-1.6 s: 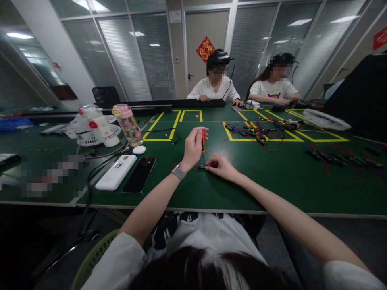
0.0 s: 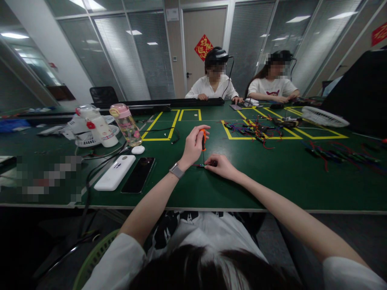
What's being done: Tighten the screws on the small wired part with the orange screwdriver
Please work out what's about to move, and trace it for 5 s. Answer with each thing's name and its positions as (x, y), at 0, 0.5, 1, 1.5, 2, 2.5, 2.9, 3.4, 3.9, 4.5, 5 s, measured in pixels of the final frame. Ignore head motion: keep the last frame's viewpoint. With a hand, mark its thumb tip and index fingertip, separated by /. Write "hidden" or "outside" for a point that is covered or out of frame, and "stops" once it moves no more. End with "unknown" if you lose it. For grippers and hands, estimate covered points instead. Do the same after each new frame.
left hand: (204, 131)/(210, 129) (208, 132)/(210, 130) (207, 132)/(212, 126) (211, 135)/(212, 131) (212, 136)/(210, 134) (209, 135)/(213, 130) (207, 135)/(214, 132) (213, 138)/(212, 134) (210, 136)/(213, 131) (205, 134)/(211, 129) (206, 135)/(213, 128)

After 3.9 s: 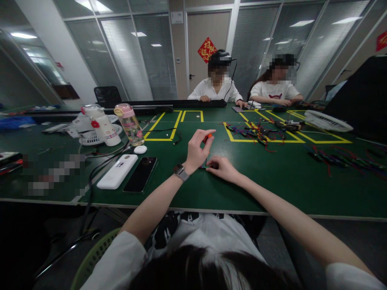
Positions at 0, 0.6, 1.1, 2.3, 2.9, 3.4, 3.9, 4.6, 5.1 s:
left hand: (213, 137)/(216, 132) (208, 136)/(214, 130) (208, 136)/(216, 129) (209, 134)/(213, 128) (210, 135)/(214, 130) (211, 135)/(211, 129) stops

